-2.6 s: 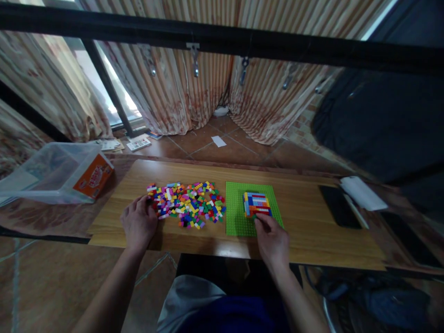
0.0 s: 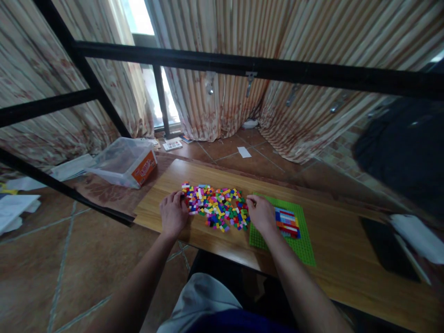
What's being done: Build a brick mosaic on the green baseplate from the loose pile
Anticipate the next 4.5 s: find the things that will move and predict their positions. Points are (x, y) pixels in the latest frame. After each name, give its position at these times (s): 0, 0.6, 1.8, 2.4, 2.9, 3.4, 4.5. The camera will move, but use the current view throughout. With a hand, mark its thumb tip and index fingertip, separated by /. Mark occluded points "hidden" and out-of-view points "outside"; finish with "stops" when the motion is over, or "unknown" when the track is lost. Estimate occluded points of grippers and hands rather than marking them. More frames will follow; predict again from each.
small orange brick: hidden (239, 198) (280, 227) (288, 229) (280, 228) hidden hidden
right hand: (249, 201)/(246, 200) (242, 201)/(239, 202) (283, 231)/(279, 227) (293, 235)/(288, 229) (282, 239)/(277, 227) (281, 240)/(278, 227) (240, 212)/(239, 209)

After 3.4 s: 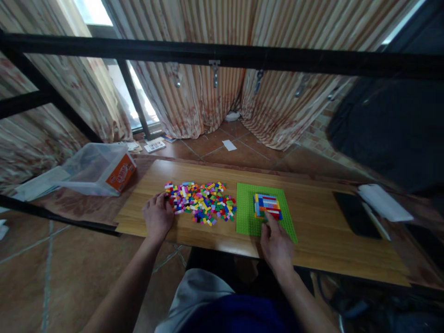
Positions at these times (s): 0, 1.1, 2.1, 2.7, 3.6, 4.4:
long yellow brick: hidden hidden hidden hidden (210, 201) (270, 218)
right hand: (265, 225)/(263, 213) (226, 205)/(225, 202) (224, 211)/(218, 205) (211, 187)/(209, 185) (213, 203)/(208, 202) (273, 221)/(270, 219)

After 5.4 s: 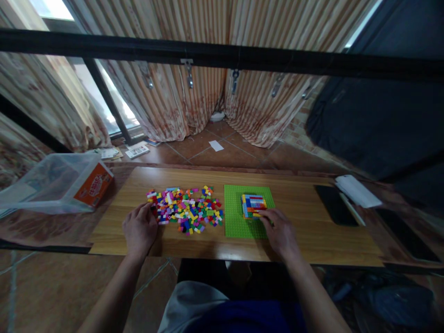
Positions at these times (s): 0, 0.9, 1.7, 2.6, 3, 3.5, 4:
small purple brick: hidden hidden hidden hidden (191, 234) (212, 224) (205, 221)

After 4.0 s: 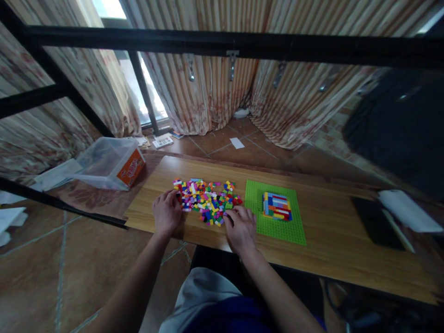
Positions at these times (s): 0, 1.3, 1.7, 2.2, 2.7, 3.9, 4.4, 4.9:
small purple brick: (225, 214) (288, 215) (287, 215) (291, 212) (286, 211) (287, 212) stops
right hand: (226, 216)/(225, 214) (290, 217)/(285, 215) (289, 217)/(284, 215) (293, 214)/(292, 211) (288, 210)/(289, 209) (290, 213)/(288, 209) (287, 216)/(288, 210) (289, 218)/(288, 210)

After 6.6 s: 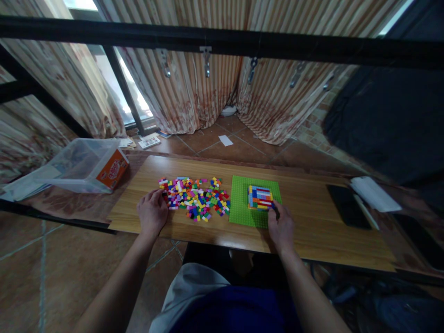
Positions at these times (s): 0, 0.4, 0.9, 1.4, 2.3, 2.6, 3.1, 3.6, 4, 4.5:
lime green brick: hidden hidden hidden hidden hidden hidden hidden (211, 203) (216, 205) (262, 201)
right hand: (272, 210)/(271, 201) (273, 210)/(271, 202) (269, 209)/(274, 196) (260, 210)/(256, 191) (251, 204)/(262, 193) (249, 203)/(259, 192) (246, 200)/(251, 187) (210, 205)/(209, 202) (216, 207)/(214, 203) (260, 200)/(258, 195)

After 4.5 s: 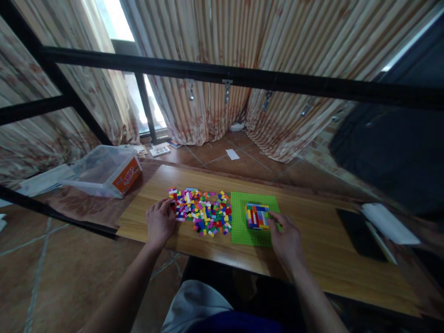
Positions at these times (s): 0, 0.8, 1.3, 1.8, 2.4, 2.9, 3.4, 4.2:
lime green brick: (271, 219) (252, 203) stops
right hand: (269, 218)/(266, 213) (253, 206)/(249, 204) (253, 207)/(249, 205) (252, 209)/(250, 207) (250, 203)/(250, 208) (250, 204)/(249, 207) (221, 214)/(218, 213) (214, 225)/(213, 224)

